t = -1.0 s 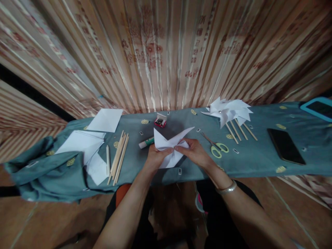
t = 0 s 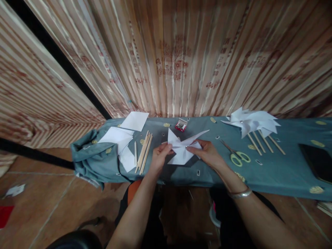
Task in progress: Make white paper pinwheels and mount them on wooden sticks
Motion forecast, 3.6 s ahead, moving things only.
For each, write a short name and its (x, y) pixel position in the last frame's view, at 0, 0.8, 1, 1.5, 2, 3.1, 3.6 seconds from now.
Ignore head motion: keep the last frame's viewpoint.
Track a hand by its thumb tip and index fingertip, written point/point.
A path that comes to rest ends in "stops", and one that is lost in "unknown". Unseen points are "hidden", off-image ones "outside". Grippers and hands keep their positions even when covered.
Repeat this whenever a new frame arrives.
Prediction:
white paper pinwheel: (185, 147) (186, 145) (192, 156) (203, 173) (207, 167) (208, 167) (200, 152)
wooden stick: hidden (145, 144) (160, 149) (182, 158) (187, 159) (188, 159) (182, 157)
left hand: (172, 145)/(173, 145) (149, 146)/(150, 144) (163, 146)/(162, 144) (188, 159)/(187, 157) (191, 159)/(191, 161) stops
right hand: (186, 149)/(186, 147) (190, 148)/(188, 146) (194, 155)/(191, 154) (207, 171)/(200, 161) (211, 165)/(205, 158) (209, 164)/(207, 159) (203, 152)/(202, 150)

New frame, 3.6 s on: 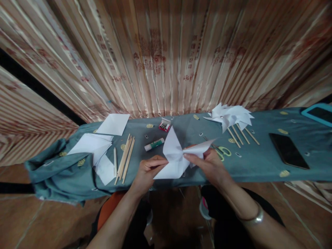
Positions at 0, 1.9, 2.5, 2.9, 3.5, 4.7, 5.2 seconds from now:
white paper pinwheel: (181, 155) (175, 173) (174, 173) (173, 172) (176, 174) (177, 123) (176, 122)
wooden stick: (163, 163) (176, 207) (178, 206) (178, 206) (179, 208) (179, 152) (176, 147)
left hand: (169, 164)/(170, 165) (177, 193)/(178, 187) (177, 191)/(179, 188) (179, 191)/(180, 189) (178, 193)/(179, 190) (180, 141)/(178, 140) (178, 137)/(177, 136)
right hand: (183, 156)/(183, 153) (177, 173)/(179, 169) (177, 173)/(178, 168) unknown

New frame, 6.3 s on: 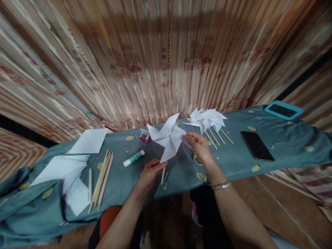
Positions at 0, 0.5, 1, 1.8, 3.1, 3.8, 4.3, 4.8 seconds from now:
white paper pinwheel: (170, 136) (163, 134) stops
wooden stick: (165, 163) (162, 157) stops
left hand: (168, 163)/(167, 161) (166, 159)/(163, 157) stops
right hand: (184, 136)/(183, 135) (177, 141)/(178, 145) (166, 150)/(167, 153) (182, 139)/(183, 141) (184, 136)/(185, 141) (182, 138)/(183, 142) (173, 146)/(175, 149) (167, 151)/(168, 155)

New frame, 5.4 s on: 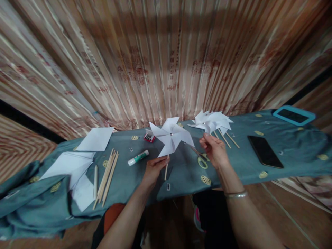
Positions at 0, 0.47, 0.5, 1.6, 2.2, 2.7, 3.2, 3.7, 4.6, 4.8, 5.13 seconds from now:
white paper pinwheel: (171, 134) (176, 138) (175, 138) (171, 135) (170, 135) (177, 139) (169, 135) (169, 135) (175, 138) (174, 137) (169, 135)
wooden stick: (168, 158) (170, 161) (170, 161) (169, 158) (168, 160) (171, 164) (168, 158) (168, 159) (170, 164) (170, 163) (168, 159)
left hand: (170, 160)/(169, 157) (173, 163)/(172, 160) (173, 163)/(172, 160) (171, 161)/(170, 159) (171, 160)/(170, 159) (174, 165)/(173, 164) (171, 161)/(169, 159) (171, 161)/(169, 159) (174, 164)/(173, 164) (173, 162)/(172, 164) (171, 161)/(170, 159)
right hand: (202, 134)/(201, 141) (192, 138)/(192, 144) (192, 138)/(192, 144) (181, 148)/(181, 151) (179, 144)/(179, 151) (190, 138)/(190, 138) (180, 145)/(183, 149) (170, 152)/(169, 153) (193, 134)/(192, 136) (192, 134)/(192, 138) (186, 139)/(186, 142)

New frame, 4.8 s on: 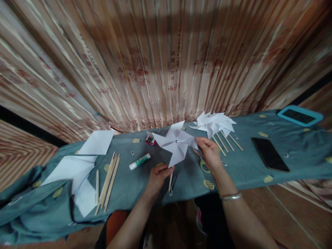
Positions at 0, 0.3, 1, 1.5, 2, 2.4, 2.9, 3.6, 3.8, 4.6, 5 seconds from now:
white paper pinwheel: (176, 141) (171, 139) (167, 137) (167, 137) (172, 139) (176, 141) (172, 140) (170, 138) (170, 138) (173, 137) (173, 136)
wooden stick: (173, 168) (171, 164) (168, 161) (169, 163) (171, 165) (173, 167) (171, 163) (169, 162) (169, 162) (173, 163) (173, 163)
left hand: (175, 167)/(175, 168) (173, 166)/(172, 164) (171, 163)/(170, 161) (172, 163)/(172, 160) (174, 166)/(173, 163) (177, 169)/(175, 166) (174, 166)/(172, 164) (172, 165)/(171, 163) (172, 165)/(172, 163) (176, 167)/(176, 167) (177, 169)/(176, 169)
right hand: (195, 139)/(194, 142) (189, 143)/(188, 146) (180, 150)/(180, 155) (173, 155)/(171, 160) (196, 139)/(195, 142) (192, 141)/(190, 143) (186, 146)/(186, 149) (174, 154)/(175, 158) (174, 155)/(174, 159) (173, 154)/(172, 159) (182, 146)/(181, 151)

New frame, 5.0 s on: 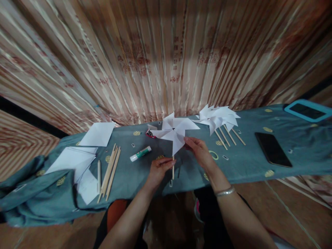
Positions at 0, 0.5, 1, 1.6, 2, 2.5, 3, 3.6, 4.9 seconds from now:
white paper pinwheel: (174, 129) (175, 129) (169, 126) (171, 127) (168, 126) (167, 125) (165, 124) (173, 110) (205, 120)
wooden stick: (173, 156) (174, 155) (170, 151) (171, 152) (169, 150) (169, 150) (167, 148) (183, 131) hidden
left hand: (177, 161)/(176, 161) (178, 162)/(177, 161) (174, 158)/(173, 158) (175, 159)/(173, 159) (173, 157)/(172, 157) (173, 157)/(172, 157) (170, 155)/(170, 155) (168, 155)/(168, 151) (173, 156)/(175, 154)
right hand: (183, 138)/(181, 144) (182, 140)/(182, 145) (182, 139)/(177, 145) (191, 136)/(191, 138) (181, 142)/(183, 148) (172, 147)/(174, 153) (165, 150)/(166, 154) (182, 133)/(184, 138) (215, 134)/(218, 134)

